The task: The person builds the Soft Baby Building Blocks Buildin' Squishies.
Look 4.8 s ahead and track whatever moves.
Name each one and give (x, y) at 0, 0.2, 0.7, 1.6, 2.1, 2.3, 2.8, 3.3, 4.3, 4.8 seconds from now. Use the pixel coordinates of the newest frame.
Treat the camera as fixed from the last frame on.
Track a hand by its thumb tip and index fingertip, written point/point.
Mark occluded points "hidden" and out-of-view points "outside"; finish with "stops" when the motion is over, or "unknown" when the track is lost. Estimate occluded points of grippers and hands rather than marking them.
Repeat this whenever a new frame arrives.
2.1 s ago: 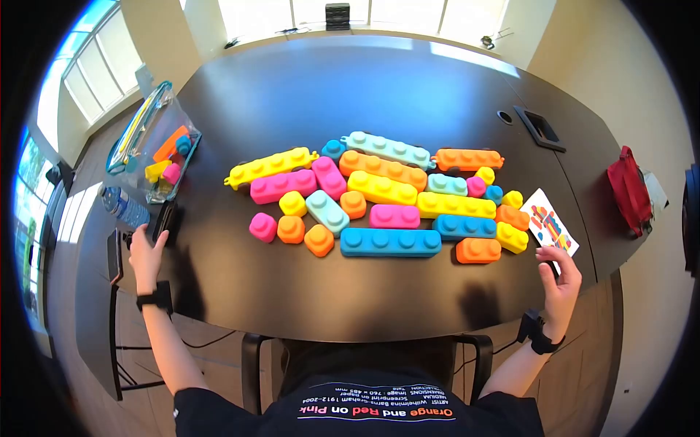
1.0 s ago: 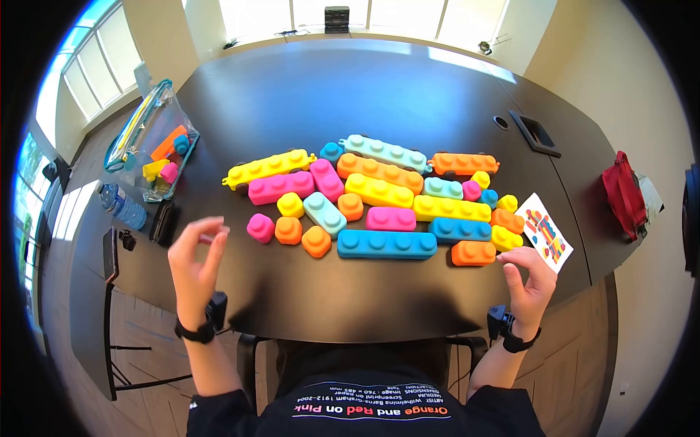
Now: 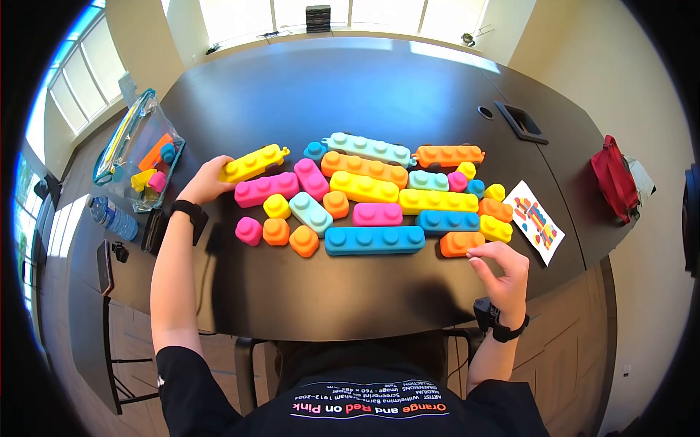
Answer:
yellow wheeled base block: (252, 163) (243, 145) (369, 276) (370, 266) (371, 267) (370, 267) (371, 262) stops
small pink one-stud block: (248, 231) (248, 231) (248, 231) (248, 231) (248, 231) (248, 231) (248, 231) (248, 231) (331, 257) (330, 258)
left hand: (235, 181)/(233, 158) (225, 169)/(219, 140) (335, 292)/(350, 256) (333, 288)/(335, 256) (332, 286)/(336, 253) (332, 286)/(334, 253) (335, 283)/(336, 248) (282, 241)/(282, 214) (341, 272)/(331, 243) (334, 274)/(329, 241)
right hand: (472, 256)/(473, 250) (468, 256)/(472, 249) (419, 279)/(421, 252) (413, 271)/(415, 256) (414, 269)/(418, 258) (414, 270)/(418, 258) (413, 265)/(417, 252) stops

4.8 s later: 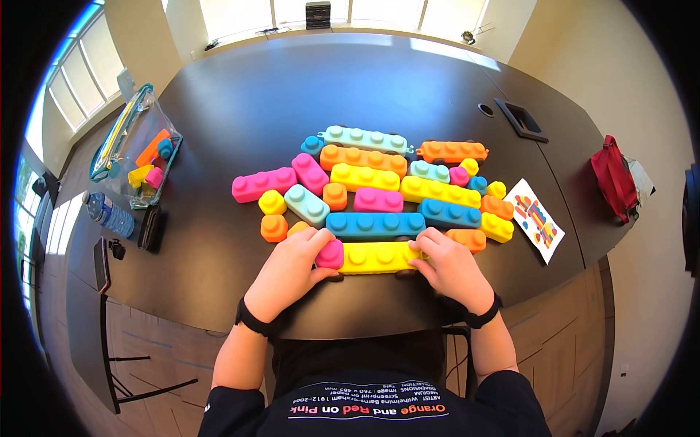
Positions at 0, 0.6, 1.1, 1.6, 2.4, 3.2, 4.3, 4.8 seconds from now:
yellow wheeled base block: (370, 257) (369, 258) (369, 258) (374, 266) (370, 270) (368, 271) stops
long pink three-stud block: (265, 185) (265, 185) (255, 167) (382, 239) (384, 252) stops
small yellow one-stud block: (272, 202) (272, 202) (272, 202) (272, 202) (272, 202) (272, 202) (264, 193) (349, 250)
left hand: (334, 271)/(329, 238) (262, 195)/(265, 175) (234, 182)/(231, 157) (349, 259)/(355, 216) (331, 267)/(327, 238) (328, 267)/(322, 238) (269, 198)/(259, 177) (344, 266)/(359, 232)
right hand: (413, 260)/(415, 246) (413, 260)/(415, 247) (413, 264)/(416, 243) (407, 258)/(407, 219) (402, 265)/(399, 237) (409, 261)/(410, 235) (407, 264)/(405, 236) (405, 264)/(404, 236)

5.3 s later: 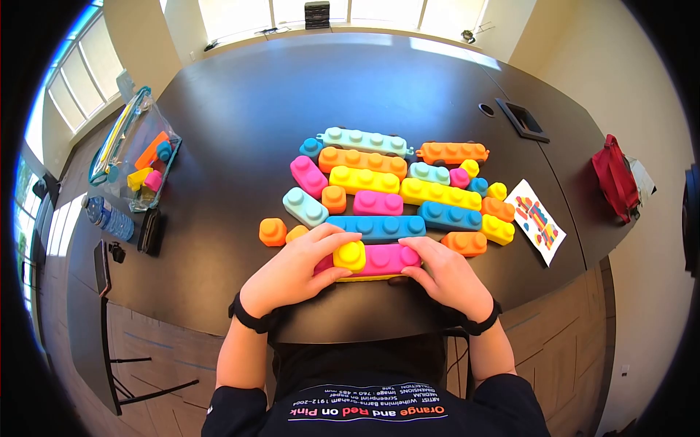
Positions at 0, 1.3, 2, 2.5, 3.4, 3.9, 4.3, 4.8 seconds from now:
long pink three-stud block: hidden (377, 260) (379, 265) (376, 275) (378, 275) (371, 274) (367, 277) (379, 275)
mint two-stud block: (305, 208) (306, 208) (388, 231) (395, 253) (394, 253) (394, 253) (391, 255) (399, 256)
small orange one-stud block: (272, 232) (272, 232) (272, 232) (272, 232) (272, 232) (271, 228) (270, 225) (375, 252)
left hand: (344, 273)/(360, 235) (288, 201)/(297, 182) (374, 240)/(373, 205) (345, 271)/(346, 234) (344, 267)/(344, 236) (304, 255)/(308, 215) (268, 232)/(273, 206) (373, 268)/(386, 230)

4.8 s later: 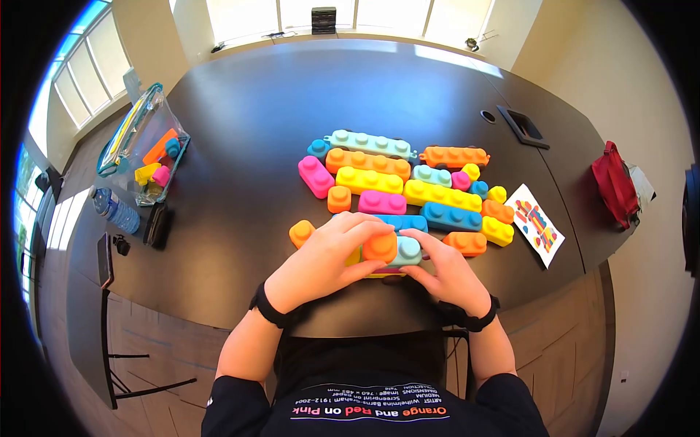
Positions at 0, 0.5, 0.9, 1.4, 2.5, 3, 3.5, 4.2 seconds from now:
yellow wheeled base block: (370, 275) (360, 276) (357, 276) (363, 277) (357, 276) (351, 281) (268, 222) (273, 208)
small pink one-stud block: (321, 255) (321, 255) (321, 255) hidden (313, 260) (316, 271) (225, 224) (229, 208)
long pink three-stud block: (383, 270) (372, 270) (370, 269) (375, 273) (369, 273) (362, 276) (271, 213) (274, 199)
small yellow one-stud block: (352, 258) (352, 258) (352, 258) hidden (343, 254) (334, 258) (233, 208) (237, 193)
mint two-stud block: (402, 251) (400, 253) (399, 253) (397, 258) (388, 266) (380, 270) (277, 201) (277, 186)
small orange one-stud block: (380, 247) (379, 247) (379, 247) (379, 247) (378, 246) (368, 251) (251, 187) (255, 173)
small orange one-stud block: (302, 233) (303, 233) (303, 233) (408, 219) (411, 244) (402, 248) (279, 173) (280, 161)
left hand: (378, 261)/(391, 224) (332, 231)/(344, 199) (298, 240)/(308, 214) (394, 235)/(411, 194) (322, 278)/(323, 235) (325, 283)/(325, 248) (245, 233)/(233, 205) (249, 218)/(239, 184)
right hand: (401, 269)/(404, 230) (401, 268)/(404, 230) (400, 269)/(403, 229) (411, 242)/(419, 184) (409, 270)/(407, 233) (399, 275)/(398, 247) (408, 281)/(403, 254) (416, 282)/(412, 257)

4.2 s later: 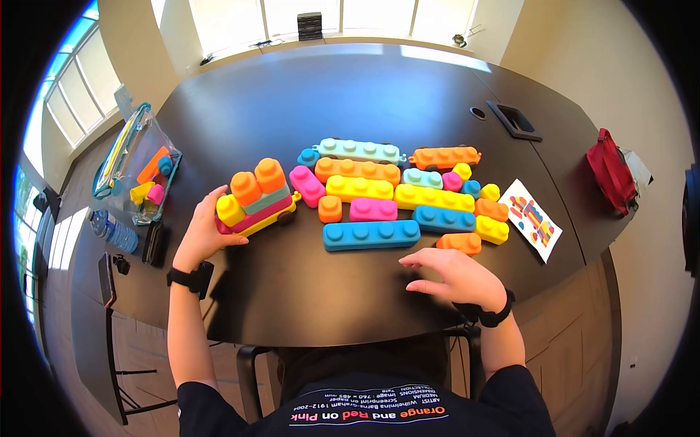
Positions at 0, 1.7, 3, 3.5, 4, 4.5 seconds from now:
yellow wheeled base block: (265, 222) (249, 227) stops
long pink three-stud block: (266, 213) (247, 217) stops
mint wheeled base block: (360, 151) (348, 150) (372, 272) stops
right hand: (410, 288)/(405, 262) (370, 156)/(363, 142) (404, 278)/(400, 256) (407, 274)/(409, 259) (412, 228)/(415, 212) (391, 171)/(395, 164)

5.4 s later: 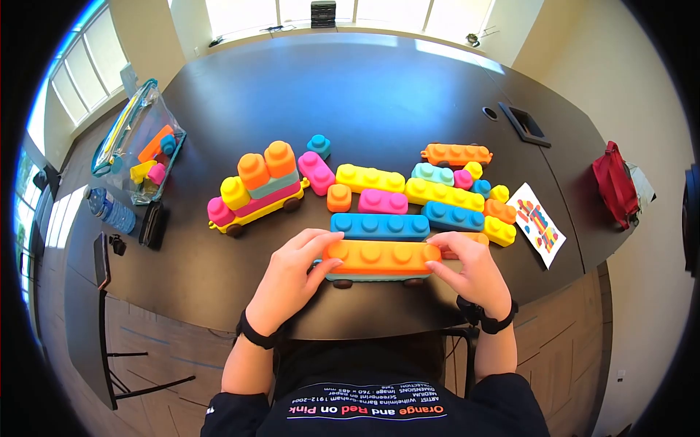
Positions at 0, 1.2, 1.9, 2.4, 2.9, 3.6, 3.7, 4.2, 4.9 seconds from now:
small blue one-stud block: (318, 145) (318, 145) (318, 145) (339, 142) (366, 139) (333, 256) stops
left hand: (336, 260)/(339, 233) (331, 265)/(330, 247) (343, 243)/(331, 228) (335, 137)/(333, 136) (358, 141)/(359, 130) (338, 266)/(340, 236) (340, 271)/(340, 234) stops

